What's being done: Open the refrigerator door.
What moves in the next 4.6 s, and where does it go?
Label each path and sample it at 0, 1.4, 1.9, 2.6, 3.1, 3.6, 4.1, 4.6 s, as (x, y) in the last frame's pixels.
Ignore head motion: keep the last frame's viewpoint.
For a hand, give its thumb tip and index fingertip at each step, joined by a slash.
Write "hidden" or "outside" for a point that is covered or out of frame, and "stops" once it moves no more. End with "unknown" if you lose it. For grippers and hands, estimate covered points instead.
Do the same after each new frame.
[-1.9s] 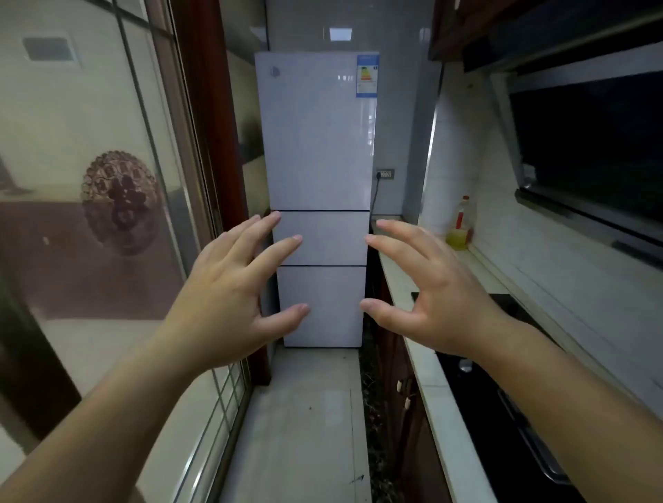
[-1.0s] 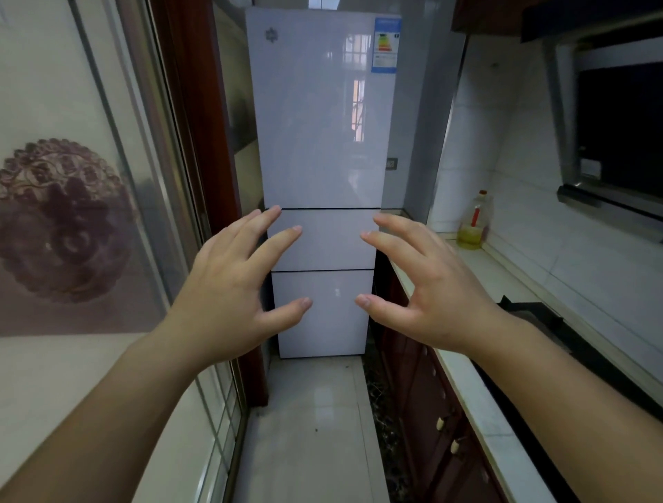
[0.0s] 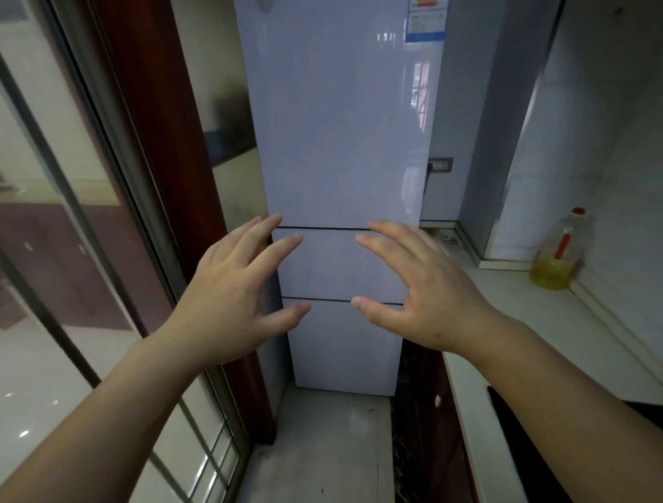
white upper refrigerator door: (342, 102) (342, 102) (342, 102) (318, 108) (320, 107) (314, 115) (309, 123) (321, 129)
left hand: (307, 305)/(297, 235) (267, 192)/(262, 167) (273, 182)/(265, 159) (264, 174)/(256, 152) (263, 176)/(255, 155) (258, 181)/(248, 160) (249, 190)/(238, 169) (233, 204)/(227, 178)
right hand: (355, 297)/(356, 233) (286, 186)/(288, 165) (277, 182)/(271, 167) (262, 175)/(258, 165) (263, 178)/(263, 166) (258, 180)/(256, 170) (257, 195)/(255, 184) (260, 203)/(258, 192)

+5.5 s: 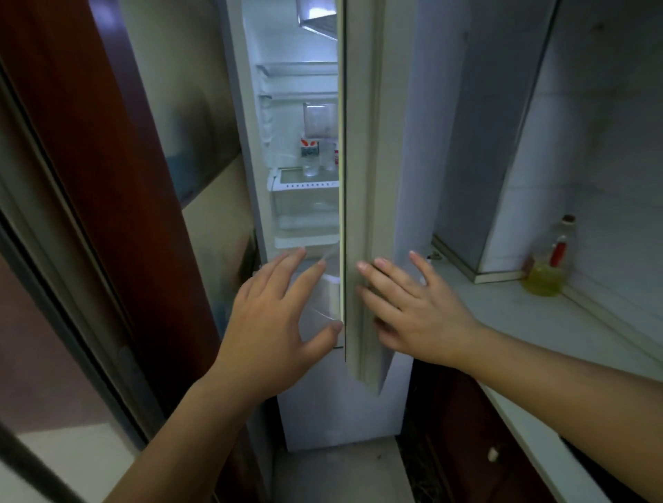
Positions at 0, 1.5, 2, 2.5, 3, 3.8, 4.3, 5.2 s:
white upper refrigerator door: (399, 166) (554, 146) (562, 141) (558, 143) (559, 138) (553, 140) (563, 142) (563, 142)
left hand: (338, 322)/(320, 263) (575, 354)/(544, 284) (574, 343)/(547, 282) (575, 327)/(548, 266) (602, 315)/(574, 252) outside/(628, 252) (633, 321)/(591, 253) (417, 245)/(408, 211)
right hand: (378, 312)/(366, 280) (614, 300)/outside (644, 281)/outside outside outside outside (654, 269)/outside (527, 229)/(551, 189)

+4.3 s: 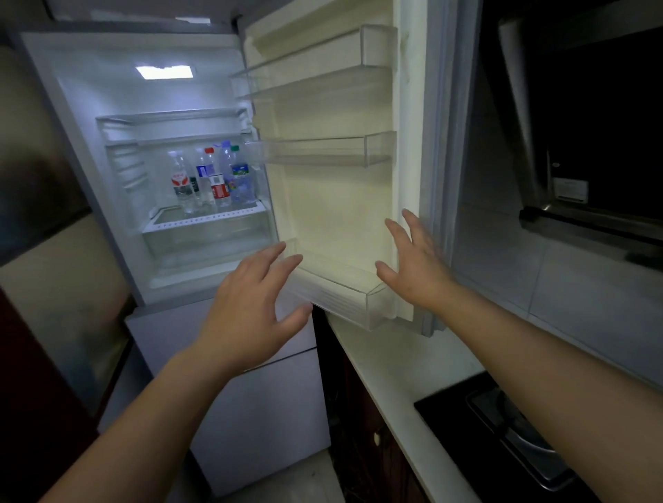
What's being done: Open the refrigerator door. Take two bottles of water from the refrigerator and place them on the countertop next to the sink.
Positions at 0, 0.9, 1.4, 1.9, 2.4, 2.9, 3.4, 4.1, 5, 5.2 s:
white upper refrigerator door: (342, 166) (342, 166) (352, 173) (350, 173) (352, 174) (357, 171) stops
left hand: (308, 303)/(297, 258) (217, 269)/(217, 240) (238, 260)/(241, 232) (242, 256)/(247, 229) (243, 254)/(248, 226) (223, 253)/(228, 226) (187, 252)/(189, 226) (176, 217)/(167, 195) (179, 203)/(172, 192) (185, 193)/(180, 188)
right hand: (377, 259)/(390, 217) (328, 240)/(342, 206) (340, 241)/(351, 209) (349, 246)/(355, 211) (347, 247)/(354, 210) (320, 240)/(329, 208) (251, 234)/(257, 207) (196, 202)/(198, 183) (196, 199)/(202, 185) (201, 198)/(206, 187)

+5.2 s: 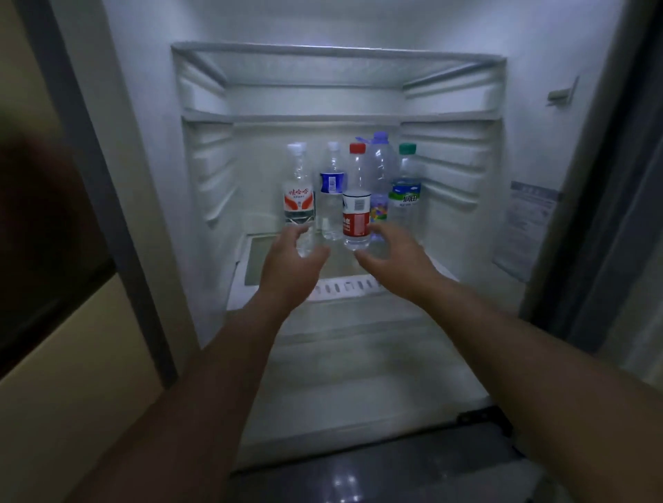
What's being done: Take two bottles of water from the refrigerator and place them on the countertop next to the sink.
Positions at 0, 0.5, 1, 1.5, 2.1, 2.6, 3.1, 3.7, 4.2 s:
white-capped water bottle with red and white label: (299, 200) (299, 200) (298, 198) (304, 202) (306, 211) (311, 223) (323, 290) outside hidden
red-capped water bottle: (356, 197) (356, 197) (356, 196) (358, 199) (376, 208) (386, 213) (444, 273) outside hidden
left hand: (327, 242)/(312, 224) (321, 228)/(279, 219) (319, 220)/(292, 211) (327, 228)/(301, 215) (335, 246)/(309, 224) (339, 268)/(311, 240) (365, 353)/(316, 309) outside unknown
right hand: (354, 253)/(362, 227) (344, 228)/(361, 207) (340, 223)/(365, 205) (342, 228)/(366, 210) (350, 242)/(374, 216) (357, 257)/(381, 224) (405, 338)/(441, 292) outside unknown

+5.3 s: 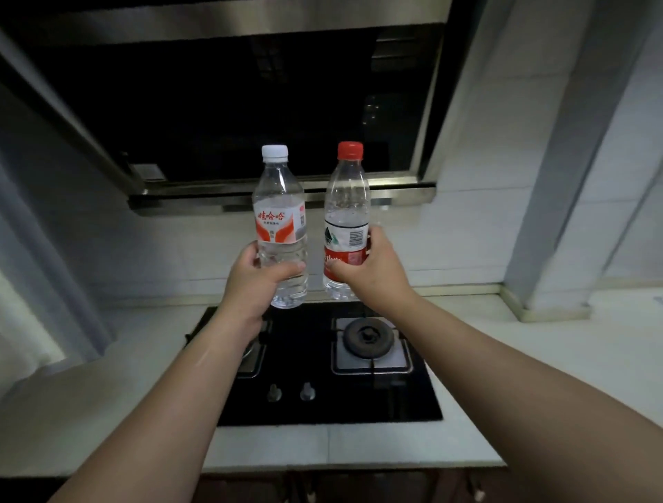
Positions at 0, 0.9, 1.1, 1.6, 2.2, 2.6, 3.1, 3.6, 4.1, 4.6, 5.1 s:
white-capped water bottle with red and white label: (281, 228) (519, 221) (609, 228) outside outside outside outside outside outside outside outside
red-capped water bottle: (347, 222) (595, 238) outside outside outside outside outside outside outside outside outside
left hand: (305, 265)/(287, 242) (524, 265)/(520, 239) (614, 278)/(611, 251) outside outside outside outside outside outside outside outside
right hand: (324, 264)/(346, 236) (549, 273)/(593, 258) (661, 299)/outside outside outside outside outside outside outside outside outside

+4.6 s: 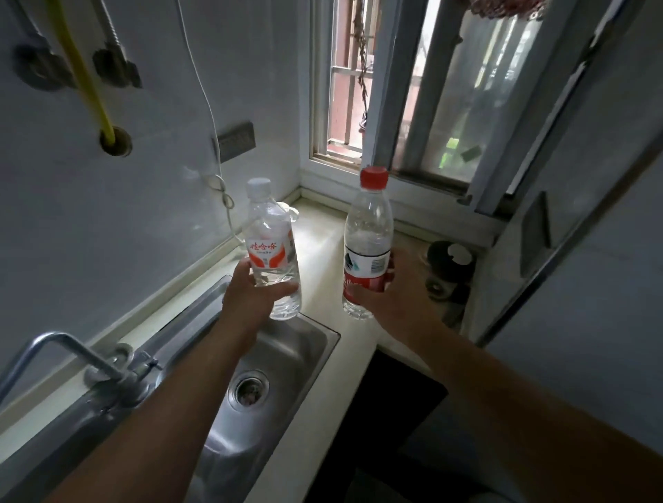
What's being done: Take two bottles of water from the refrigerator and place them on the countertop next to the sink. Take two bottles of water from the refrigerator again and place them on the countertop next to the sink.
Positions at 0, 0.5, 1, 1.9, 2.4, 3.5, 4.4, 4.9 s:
white-capped water bottle with red and white label: (271, 250) (258, 234) (260, 240) (261, 248) (268, 228) hidden hidden hidden
red-capped water bottle: (368, 244) (320, 226) (306, 231) (302, 241) (303, 225) hidden hidden hidden
left hand: (302, 285)/(278, 261) (281, 257)/(254, 245) (283, 254)/(257, 252) (280, 259)/(254, 258) (263, 224)/(235, 220) unknown
right hand: (344, 292)/(370, 255) (306, 256)/(324, 233) (298, 252)/(309, 238) (298, 257)/(306, 243) (289, 219)/(295, 197) outside unknown

